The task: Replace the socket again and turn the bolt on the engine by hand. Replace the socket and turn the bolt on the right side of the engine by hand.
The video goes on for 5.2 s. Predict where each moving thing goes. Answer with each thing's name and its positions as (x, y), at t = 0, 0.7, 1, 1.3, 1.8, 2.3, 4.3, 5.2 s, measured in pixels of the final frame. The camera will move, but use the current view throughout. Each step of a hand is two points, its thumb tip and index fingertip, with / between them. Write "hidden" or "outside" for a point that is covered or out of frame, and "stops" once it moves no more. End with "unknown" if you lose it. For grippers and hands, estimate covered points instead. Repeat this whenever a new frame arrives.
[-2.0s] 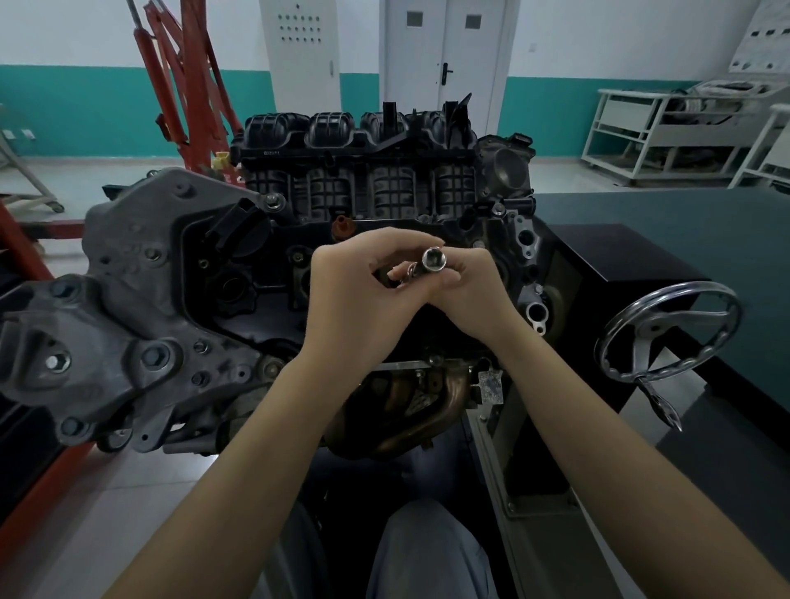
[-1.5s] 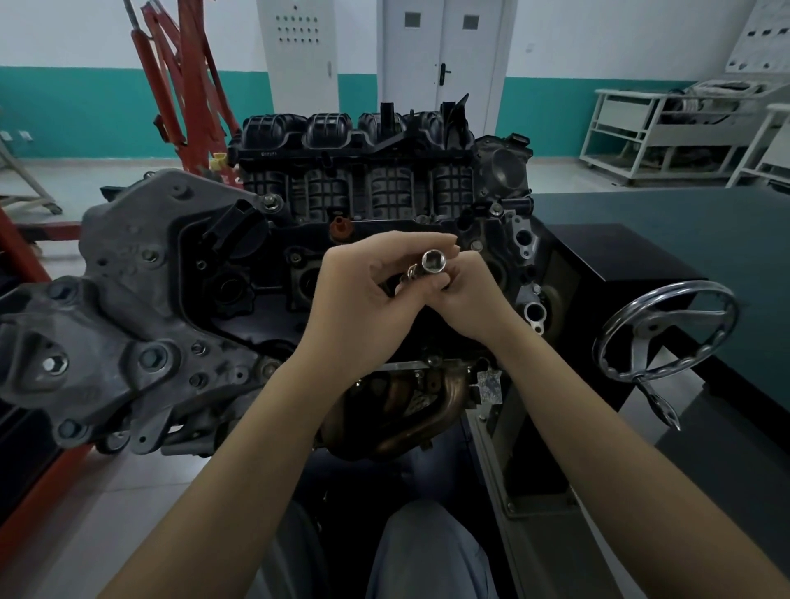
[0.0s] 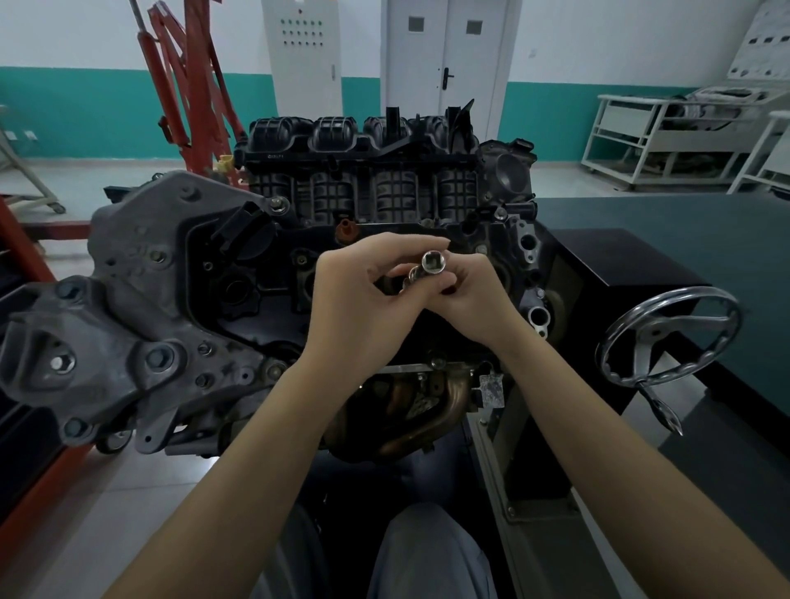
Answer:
left hand: (446, 277)/(445, 240) (453, 281)/(443, 247) (454, 290)/(447, 243) (446, 288)/(451, 238) (455, 293)/(450, 252) (447, 284)/(439, 248) unknown

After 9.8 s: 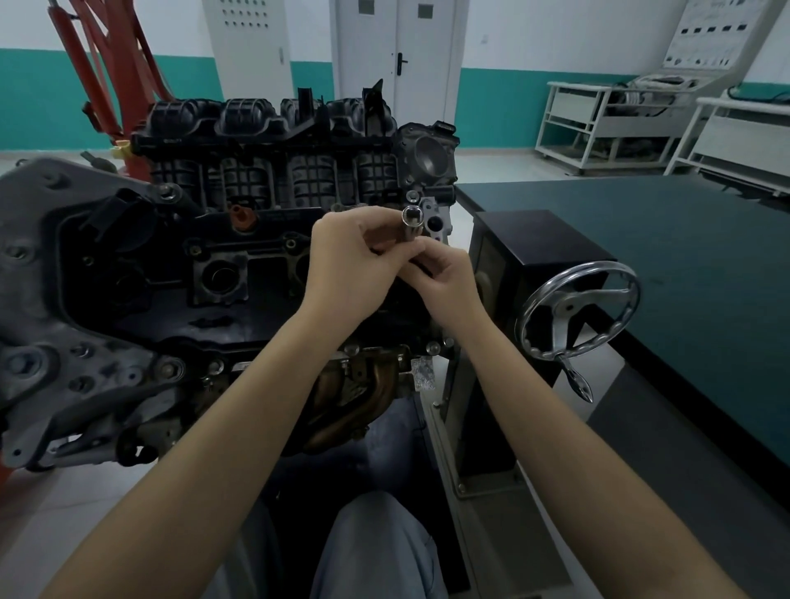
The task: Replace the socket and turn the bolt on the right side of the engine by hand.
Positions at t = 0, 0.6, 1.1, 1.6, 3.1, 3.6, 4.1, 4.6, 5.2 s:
chrome socket extension bar: (411, 227) (425, 232) (417, 227) (420, 229) (429, 221) (427, 225) (439, 227) (428, 227) (429, 218)
left hand: (416, 246)/(417, 226) (434, 246)/(432, 216) (429, 241)/(428, 217) (430, 246)/(435, 216) (437, 240)/(436, 209) (433, 244)/(442, 209) (435, 250)/(437, 216) (433, 244)/(438, 211) (433, 244)/(439, 207)

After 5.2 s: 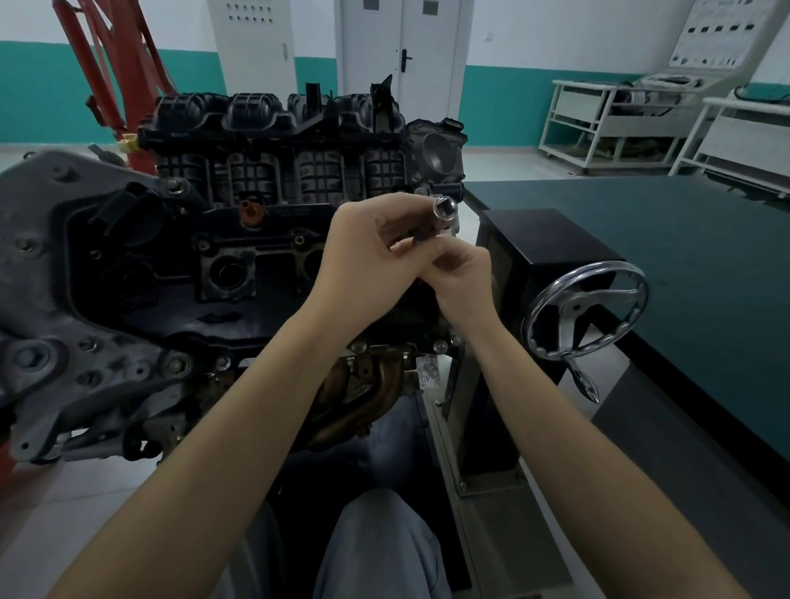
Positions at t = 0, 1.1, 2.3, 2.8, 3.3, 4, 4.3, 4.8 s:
chrome socket extension bar: (439, 216) (445, 229) (442, 231) (437, 218) (442, 234) (445, 223) (443, 227) (440, 232)
left hand: (444, 243)/(452, 205) (446, 252)/(451, 225) (442, 248)/(447, 217) (438, 239)/(444, 205) (435, 254)/(454, 216) (443, 248)/(451, 209) (445, 245)/(445, 220) (447, 248)/(449, 223)

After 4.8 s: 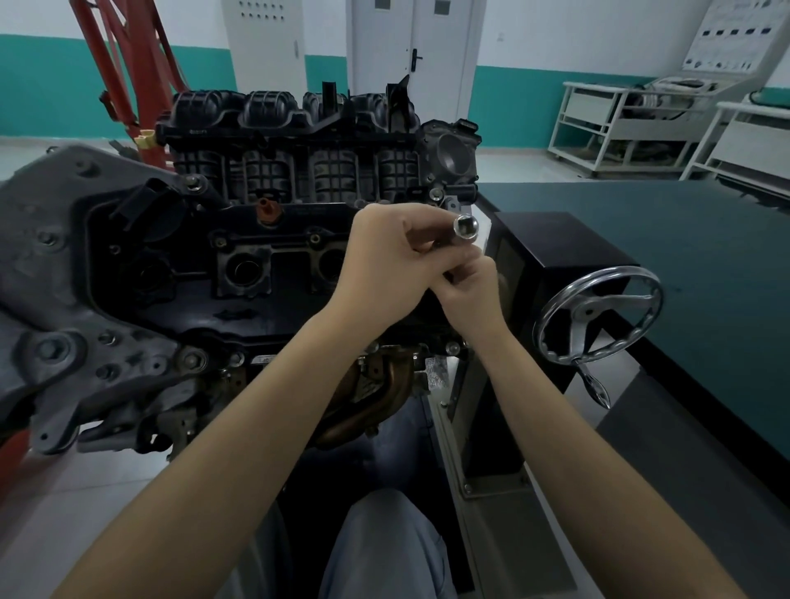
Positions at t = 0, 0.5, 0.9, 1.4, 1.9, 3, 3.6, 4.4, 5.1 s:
chrome socket extension bar: (458, 233) (470, 234) (473, 236) (462, 238) (451, 235) (464, 247) (469, 240) (480, 242) (479, 240)
left hand: (466, 250)/(469, 225) (461, 254)/(471, 216) (463, 254)/(472, 219) (466, 253)/(471, 220) (466, 248)/(464, 225) (472, 258)/(472, 230) (464, 254)/(476, 223) (479, 257)/(491, 212) (484, 254)/(488, 226)
right hand: (416, 262)/(418, 252) (427, 256)/(419, 246) (429, 256)/(424, 245) (419, 259)/(417, 246) (419, 258)/(419, 241) (425, 260)/(417, 248) (424, 260)/(418, 249) (430, 256)/(428, 250) (431, 257)/(430, 241)

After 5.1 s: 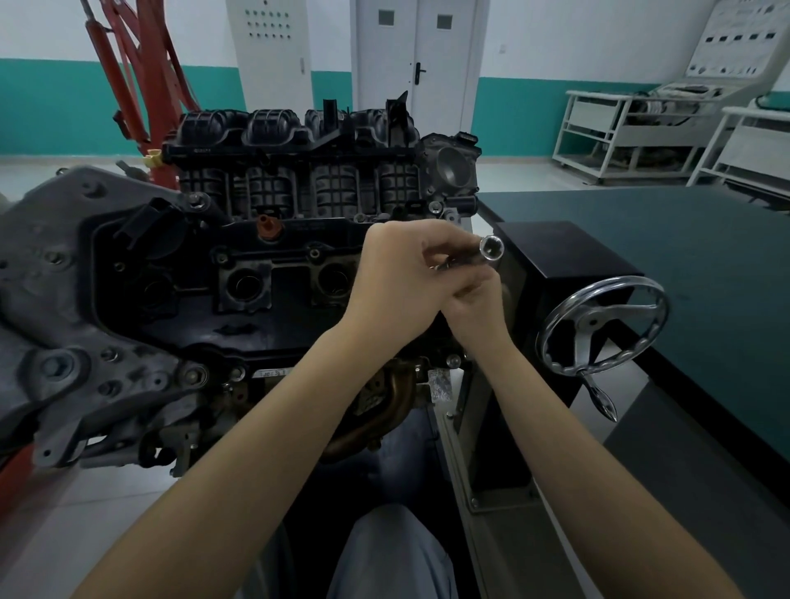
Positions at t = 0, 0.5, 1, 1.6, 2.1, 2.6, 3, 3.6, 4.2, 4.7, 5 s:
left hand: (480, 267)/(483, 240) (479, 278)/(494, 240) (478, 274)/(484, 249) (472, 272)/(486, 241) (480, 282)/(492, 250) (486, 276)/(486, 250) (485, 269)/(484, 248) (485, 279)/(495, 250) (485, 269)/(488, 247) (480, 268)/(489, 244) (476, 266)/(480, 246)
right hand: (428, 270)/(426, 255) (431, 269)/(429, 270) (427, 274)/(421, 262) (424, 275)/(424, 264) (424, 266)/(411, 256) (428, 267)/(413, 253) (427, 266)/(424, 269) (429, 268)/(424, 271) (425, 269)/(412, 253) (430, 272)/(426, 274) (430, 272)/(420, 263)

